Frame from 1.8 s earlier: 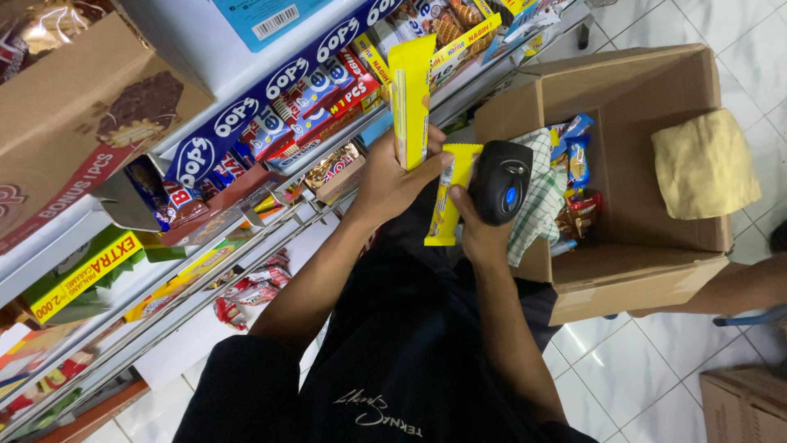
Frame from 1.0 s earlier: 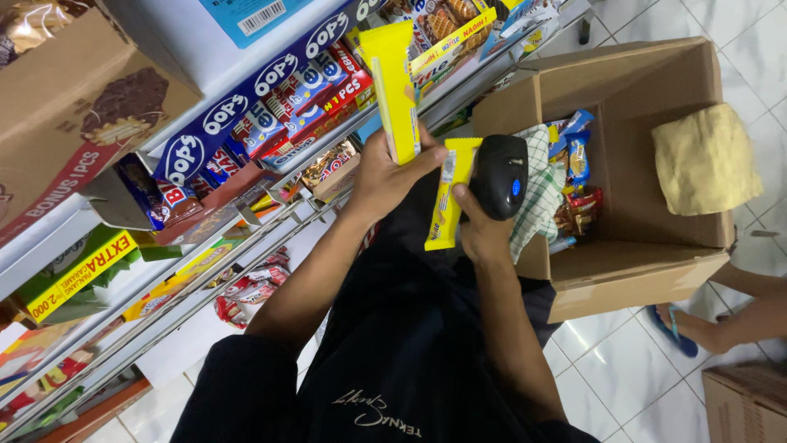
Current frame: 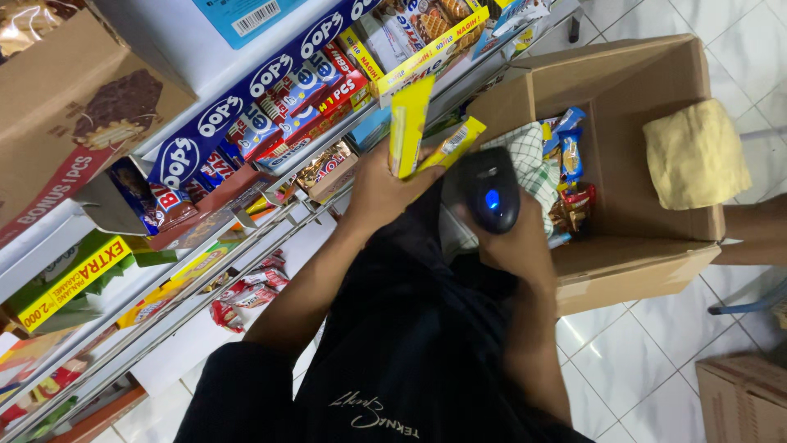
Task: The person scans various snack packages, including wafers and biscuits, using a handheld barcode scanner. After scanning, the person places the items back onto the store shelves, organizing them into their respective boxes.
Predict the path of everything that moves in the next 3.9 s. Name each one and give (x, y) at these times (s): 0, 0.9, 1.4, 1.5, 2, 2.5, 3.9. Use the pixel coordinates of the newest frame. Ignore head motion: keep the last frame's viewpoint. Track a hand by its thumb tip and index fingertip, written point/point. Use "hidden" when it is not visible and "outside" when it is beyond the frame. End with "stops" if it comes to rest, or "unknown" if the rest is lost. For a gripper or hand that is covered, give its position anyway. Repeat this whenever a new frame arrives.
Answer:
black handheld barcode scanner: (484, 191) (487, 195) (492, 193) (493, 193) (515, 157) (572, 157) (568, 198)
yellow Waffle snack bar: (409, 126) (426, 132) (427, 131) (429, 131) (459, 152) (501, 145) (452, 148)
yellow Waffle snack bar: (453, 144) (445, 147) (447, 148) (447, 148) (445, 218) (441, 228) (467, 205)
left hand: (439, 171)/(421, 138) (436, 167)/(415, 134) (435, 169)/(415, 137) (435, 168)/(416, 137) (465, 195)/(472, 159) (462, 210)/(470, 177) (497, 182)/(493, 167)
right hand: (461, 213)/(477, 194) (468, 227)/(487, 207) (469, 227)/(486, 203) (471, 227)/(484, 201) (464, 174)/(479, 163) (513, 154)/(548, 140) (511, 185)/(537, 180)

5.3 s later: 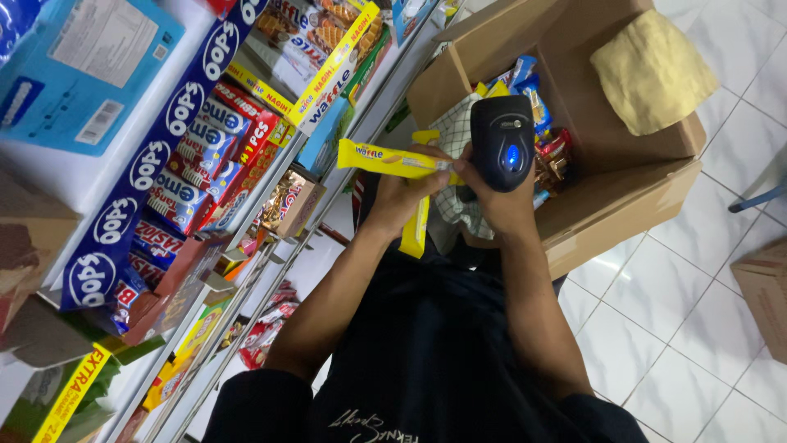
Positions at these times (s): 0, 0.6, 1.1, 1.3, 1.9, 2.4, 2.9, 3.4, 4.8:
black handheld barcode scanner: (502, 143) (477, 196) (512, 175) (502, 165) (527, 139) (607, 71) (650, 74) (592, 108) outside
yellow Waffle snack bar: (398, 161) (392, 148) (412, 178) (435, 198) (451, 131) outside outside (503, 62) outside
yellow Waffle snack bar: (417, 209) (420, 192) (415, 152) (434, 139) (413, 179) (440, 101) (450, 64) (460, 119) (471, 60)
left hand: (445, 178)/(445, 164) (438, 149)/(433, 130) (457, 162)/(455, 143) (457, 177)/(460, 148) (453, 139)/(453, 120) (486, 1)/outside (497, 9)/outside (476, 52)/(488, 62) outside
right hand: (453, 166)/(466, 156) (444, 226)/(456, 211) (470, 194)/(474, 182) (457, 192)/(476, 158) (473, 175)/(492, 136) (529, 90)/(566, 59) (590, 73)/(620, 51) (535, 121)/(564, 95) outside

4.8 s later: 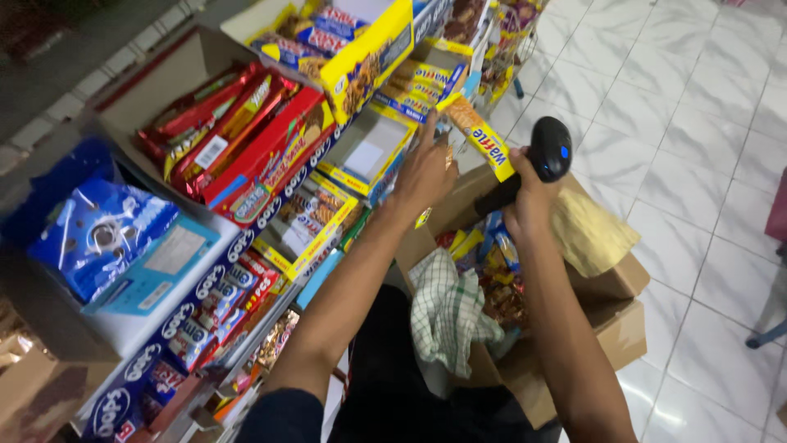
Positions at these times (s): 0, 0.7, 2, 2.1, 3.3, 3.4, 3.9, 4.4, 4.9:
black handheld barcode scanner: (546, 151) (487, 73) (482, 87) (475, 83) (517, 179) (520, 196) (488, 240) (476, 245) (478, 239)
yellow Waffle snack bar: (477, 137) (432, 94) hidden hidden hidden hidden hidden hidden hidden
yellow Waffle snack bar: (425, 212) (438, 181) (436, 97) (427, 93) hidden hidden hidden hidden hidden
large open cardboard box of snacks: (523, 285) (523, 285) (523, 285) (523, 285) (521, 257) (525, 255) (513, 260) (515, 252) (510, 249)
left hand: (452, 163)/(443, 133) (455, 152)/(447, 145) (457, 146)/(444, 128) (458, 146)/(445, 125) (480, 253)/(470, 252) (478, 266)/(449, 265) (462, 262)/(449, 261) (473, 252)/(453, 254) (466, 252)/(441, 257)
right hand: (514, 154)/(526, 150) (459, 92)/(472, 81) (453, 102)/(461, 102) (445, 102)/(455, 100) (494, 198)/(499, 195) (501, 213)/(505, 203) (488, 262)/(497, 249) (480, 265)/(488, 255) (492, 265)/(493, 253)

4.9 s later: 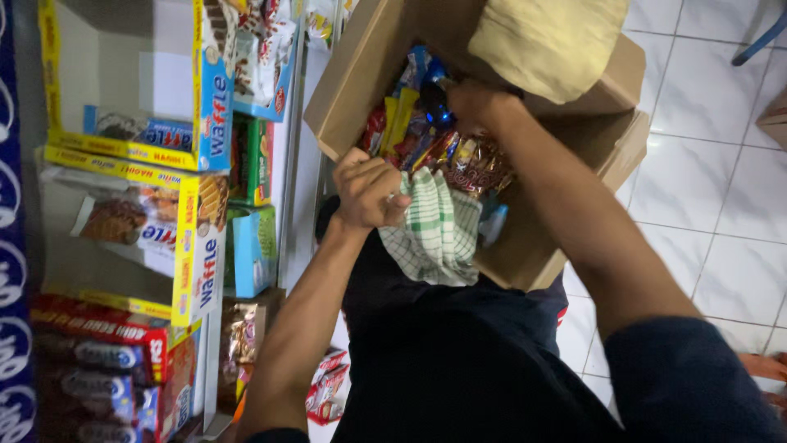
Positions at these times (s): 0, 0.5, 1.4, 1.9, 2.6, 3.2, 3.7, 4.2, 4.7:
black handheld barcode scanner: (435, 98) (485, 108) (457, 241) (454, 254) (665, 284) (714, 271) (688, 233) (658, 216) (753, 154)
blue and yellow Blastoz bar: hidden (441, 129) (337, 268) (368, 265) (469, 268) (503, 236) (525, 234) (538, 143) (584, 91)
green and white checkered cloth: (433, 229) (433, 229) (433, 229) (396, 214) (544, 244) (621, 230) (623, 210) (607, 251) (607, 251)
large open cardboard box of snacks: (477, 129) (493, 138) (478, 137) stops
left hand: (413, 192)/(386, 194) (417, 195)/(402, 201) (339, 252)/(341, 239) (354, 256)/(372, 234) (458, 259)/(470, 221) (495, 219)/(519, 205) (530, 210)/(557, 197) (534, 154)/(518, 107) (554, 73)/(562, 42)
right hand: (463, 129)/(460, 109) (483, 160)/(497, 119) (437, 278)/(455, 236) (414, 283)/(436, 263) (587, 287)/(621, 281) (650, 250)/(665, 253) (632, 230)/(686, 230) (585, 228)/(604, 224) (650, 160)/(697, 131)

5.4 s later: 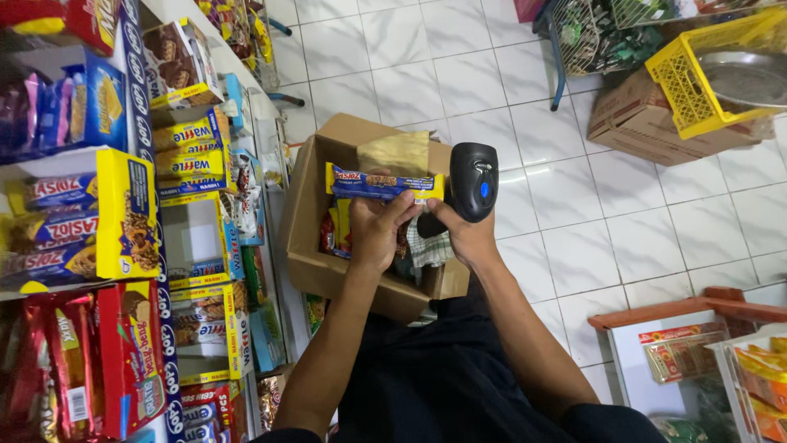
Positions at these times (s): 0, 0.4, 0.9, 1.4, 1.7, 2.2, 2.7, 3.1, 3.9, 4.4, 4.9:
black handheld barcode scanner: (471, 182) (451, 208) (413, 304) (402, 323) (398, 316) (353, 305) (312, 263) (281, 252) (186, 237) (220, 218) (224, 213)
blue and yellow Blastoz bar: (385, 185) (370, 208) (330, 259) (314, 287) (312, 339) (293, 312) (259, 292) (232, 286) (179, 286) (175, 292) (175, 292)
yellow and blue Waffle display box: (199, 240) (199, 240) (199, 240) (199, 240) (199, 240) (199, 240) (199, 240) (199, 240) (199, 240) (188, 234) (191, 226)
left hand: (407, 195)/(390, 172) (390, 215)/(373, 201) (347, 258)/(335, 244) (333, 284)/(321, 272) (335, 311)/(320, 306) (289, 350)/(262, 358) (273, 316)/(223, 312) (254, 301)/(223, 296) (259, 303)/(235, 298) (249, 306)/(217, 299) (244, 299)/(225, 292)
right hand: (431, 205)/(443, 182) (420, 226)/(426, 213) (395, 332)/(399, 326) (387, 354)/(390, 340) (380, 348)/(377, 322) (341, 338)/(334, 306) (302, 292)/(300, 265) (270, 283)/(265, 253) (200, 269)/(200, 250) (215, 254)/(221, 229) (218, 247)/(222, 223)

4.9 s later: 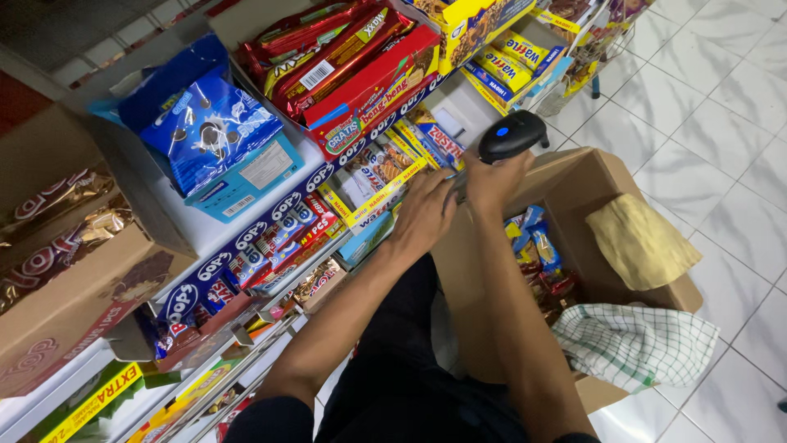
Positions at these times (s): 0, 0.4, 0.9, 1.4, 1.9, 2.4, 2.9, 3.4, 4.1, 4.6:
black handheld barcode scanner: (510, 138) (542, 167) (567, 238) (572, 240) (579, 251) (627, 295) (537, 248) (546, 244) (561, 237) (550, 161)
blue and yellow Blastoz bar: (437, 138) (454, 155) (485, 206) (477, 200) (482, 199) (467, 195) (467, 195) (467, 195) (484, 201) (458, 145)
yellow and blue Waffle display box: (455, 123) (468, 138) (497, 195) (491, 190) (495, 194) (465, 199) (465, 199) (465, 199) (496, 199) (469, 140)
large open cardboard box of snacks: (561, 276) (561, 276) (561, 276) (561, 276) (561, 276) (540, 275) (548, 275) (555, 264) (562, 283) (562, 283)
left hand: (453, 197)/(451, 178) (462, 215)/(466, 204) (480, 259)/(483, 254) (460, 251)/(472, 244) (470, 261)/(470, 256) (505, 302)/(497, 299) (510, 293)/(497, 291) (505, 288)/(490, 285) (478, 255)/(496, 242) (430, 225)/(429, 203)
right hand: (470, 151)/(499, 141) (502, 162)/(518, 161) (533, 230)/(541, 226) (531, 235)/(550, 237) (541, 247)/(557, 249) (613, 287)/(606, 284) (533, 276)/(550, 266) (488, 272)/(488, 260) (527, 256)/(541, 233) (519, 179)/(529, 162)

